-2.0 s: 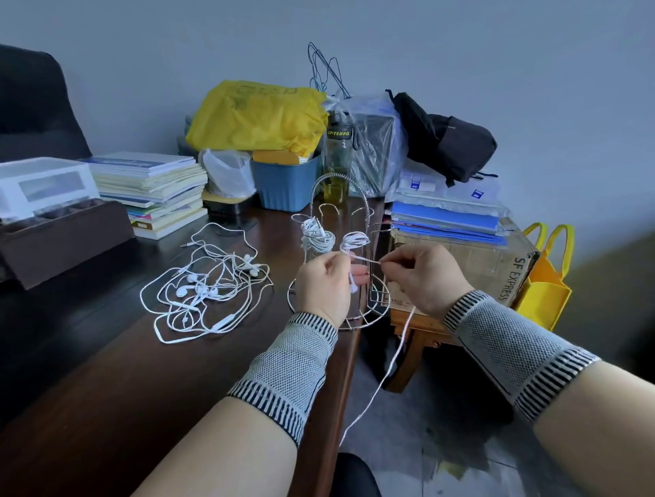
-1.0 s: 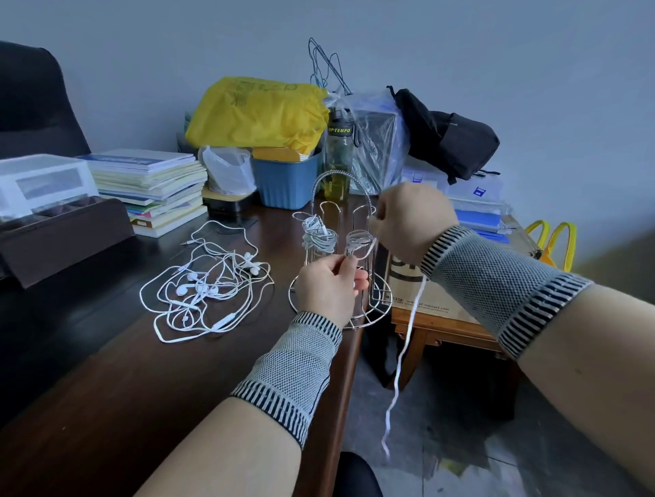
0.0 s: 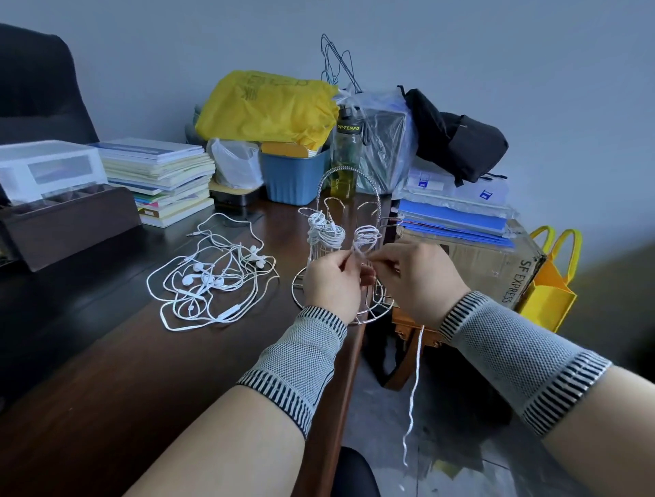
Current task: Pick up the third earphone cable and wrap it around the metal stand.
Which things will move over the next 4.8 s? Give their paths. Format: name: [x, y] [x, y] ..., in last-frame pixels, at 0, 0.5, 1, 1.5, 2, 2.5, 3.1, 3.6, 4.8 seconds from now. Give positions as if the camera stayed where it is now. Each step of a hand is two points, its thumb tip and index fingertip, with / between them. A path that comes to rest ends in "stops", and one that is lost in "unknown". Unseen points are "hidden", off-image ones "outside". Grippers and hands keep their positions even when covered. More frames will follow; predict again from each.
white earphone cable: [366, 243] [367, 241] [367, 243] [371, 270] [366, 242] [366, 242] [376, 286] [373, 337] [351, 249]
left hand: [355, 251]/[371, 267] [362, 249]/[372, 262] [361, 248]/[370, 266] [351, 261]/[366, 275] [359, 253]/[372, 267] [361, 247]/[369, 267] [349, 260]/[367, 274] [344, 268]/[350, 269] [357, 282]/[362, 293]
right hand: [375, 259]/[364, 262] [388, 260]/[397, 279] [378, 214]/[389, 231] [351, 225]/[358, 240] [402, 253]/[407, 270] [371, 215]/[386, 225] [347, 234]/[355, 238] [347, 247]/[347, 245] [361, 258]/[365, 264]

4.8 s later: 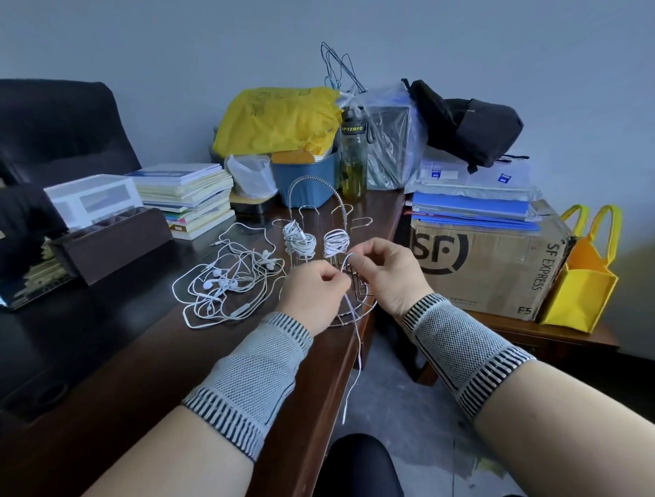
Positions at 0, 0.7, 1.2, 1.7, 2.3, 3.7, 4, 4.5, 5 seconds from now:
white earphone cable: [337, 246] [335, 246] [329, 247] [322, 247] [322, 248] [324, 248] [329, 245] [326, 237] [328, 239]
left hand: [344, 276]/[350, 286] [317, 219]/[308, 248] [311, 263]/[319, 279] [306, 266]/[319, 268] [299, 265]/[294, 289] [307, 254]/[309, 233] [309, 247]/[313, 228] [316, 241]/[312, 227] [312, 248]/[313, 227]
right hand: [348, 254]/[350, 259] [357, 240]/[355, 258] [348, 242]/[351, 253] [328, 226]/[338, 251] [334, 234]/[346, 248] [333, 234]/[342, 250] [340, 231]/[346, 246] stops

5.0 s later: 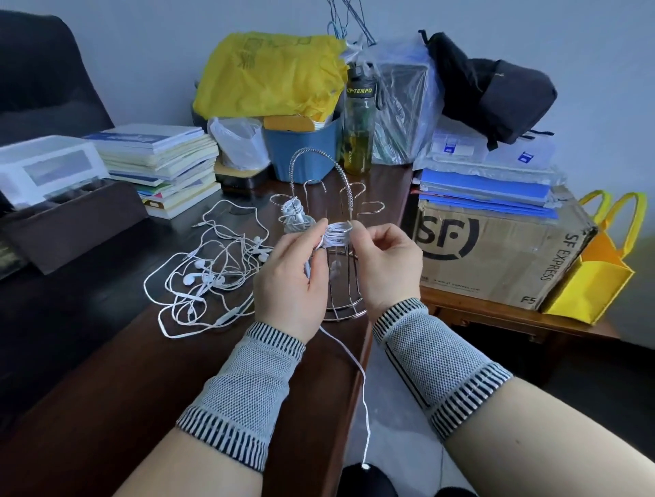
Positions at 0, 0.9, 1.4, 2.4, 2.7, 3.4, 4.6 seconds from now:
white earphone cable: [336, 236] [335, 239] [343, 239] [342, 239] [345, 238] [342, 239] [349, 242]
left hand: [316, 246]/[317, 219] [315, 245]/[320, 221] [317, 244]/[325, 220] [330, 246]/[323, 221] [331, 243]/[324, 231] [329, 271]/[325, 288] [314, 224]/[304, 260]
right hand: [351, 220]/[357, 242] [353, 240]/[352, 249] [334, 254]/[338, 251] [350, 265]/[352, 274] [350, 270]/[351, 280] [348, 270]/[329, 249] [370, 228]/[370, 256]

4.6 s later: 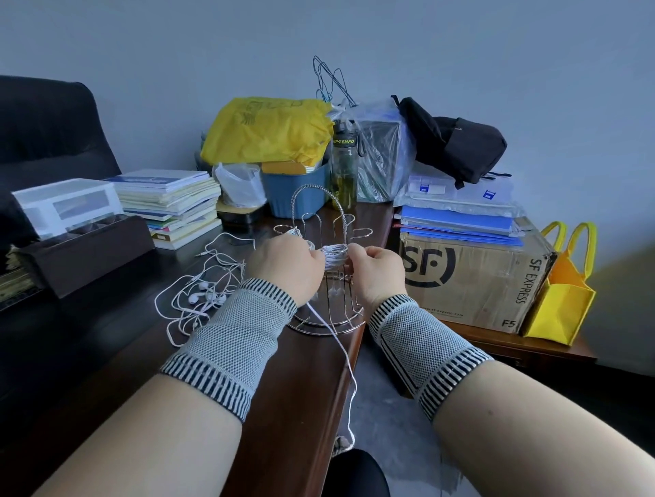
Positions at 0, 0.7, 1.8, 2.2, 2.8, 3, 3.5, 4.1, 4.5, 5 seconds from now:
white earphone cable: [335, 257] [323, 259] [333, 256] [333, 259] [329, 257] [326, 258] [321, 258] [314, 267] [325, 255] [330, 254]
left hand: [307, 243]/[298, 271] [307, 280]/[312, 288] [310, 235]/[305, 267] [307, 248]/[312, 278] [304, 242]/[317, 269] [303, 244]/[316, 266] [308, 268]/[307, 290] [304, 272]/[307, 285] [316, 226]/[315, 234] [307, 233]/[293, 259]
right hand: [352, 247]/[353, 268] [329, 283]/[315, 269] [344, 250]/[334, 261] [343, 250]/[338, 264] [339, 248]/[339, 258] [336, 250]/[336, 263] [339, 261]/[338, 259] [309, 271]/[311, 263] [332, 253]/[333, 264] [341, 256]/[333, 270]

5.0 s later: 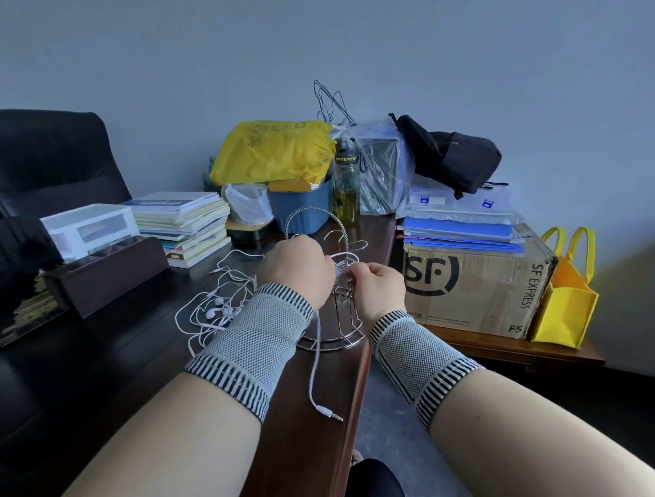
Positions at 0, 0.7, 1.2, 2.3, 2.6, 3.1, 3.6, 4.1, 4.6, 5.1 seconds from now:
white earphone cable: [342, 266] [333, 274] [329, 274] [330, 275] [330, 271] [335, 267] [328, 276] stops
left hand: [320, 247]/[308, 272] [313, 273]/[319, 302] [322, 289]/[319, 308] [333, 297]/[336, 291] [319, 267]/[323, 282] [314, 251]/[309, 276] [302, 279]/[320, 292] [304, 282]/[311, 286] [315, 279]/[308, 297] [311, 247]/[306, 278]
right hand: [352, 268]/[345, 282] [344, 260]/[345, 281] [346, 285]/[335, 280] [332, 281]/[328, 283] [338, 268]/[335, 277] [350, 257]/[342, 276] [342, 260]/[343, 276] [336, 290]/[330, 279] [320, 287]/[320, 281] [344, 263]/[339, 277]

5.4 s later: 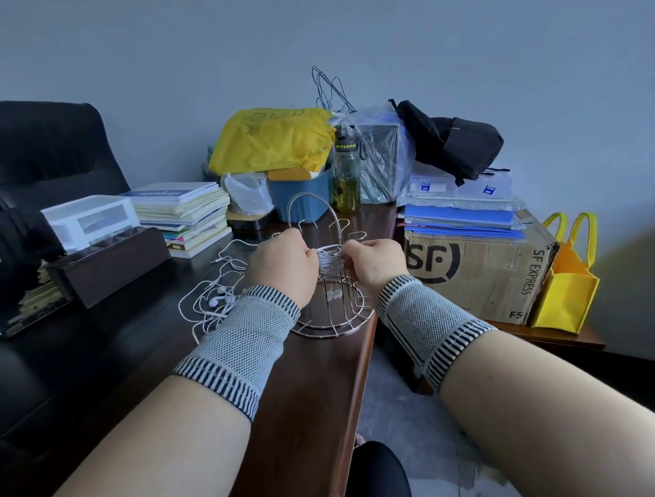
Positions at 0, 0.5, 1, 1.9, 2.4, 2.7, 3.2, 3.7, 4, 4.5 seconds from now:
left hand: [310, 241]/[300, 260] [315, 264]/[321, 285] [334, 274]/[338, 275] [318, 259]/[318, 250] [331, 267]/[321, 238] [325, 268]/[322, 245] [309, 272]/[320, 249] [319, 266]/[323, 254] [330, 267]/[330, 258] [334, 264]/[327, 261]
right hand: [343, 247]/[342, 265] [338, 248]/[346, 263] [320, 286]/[329, 295] [349, 268]/[335, 242] [349, 249]/[339, 247] [343, 253]/[347, 261] [329, 284]/[328, 280] [354, 275]/[354, 279] [373, 265]/[373, 273] [353, 240]/[368, 244]

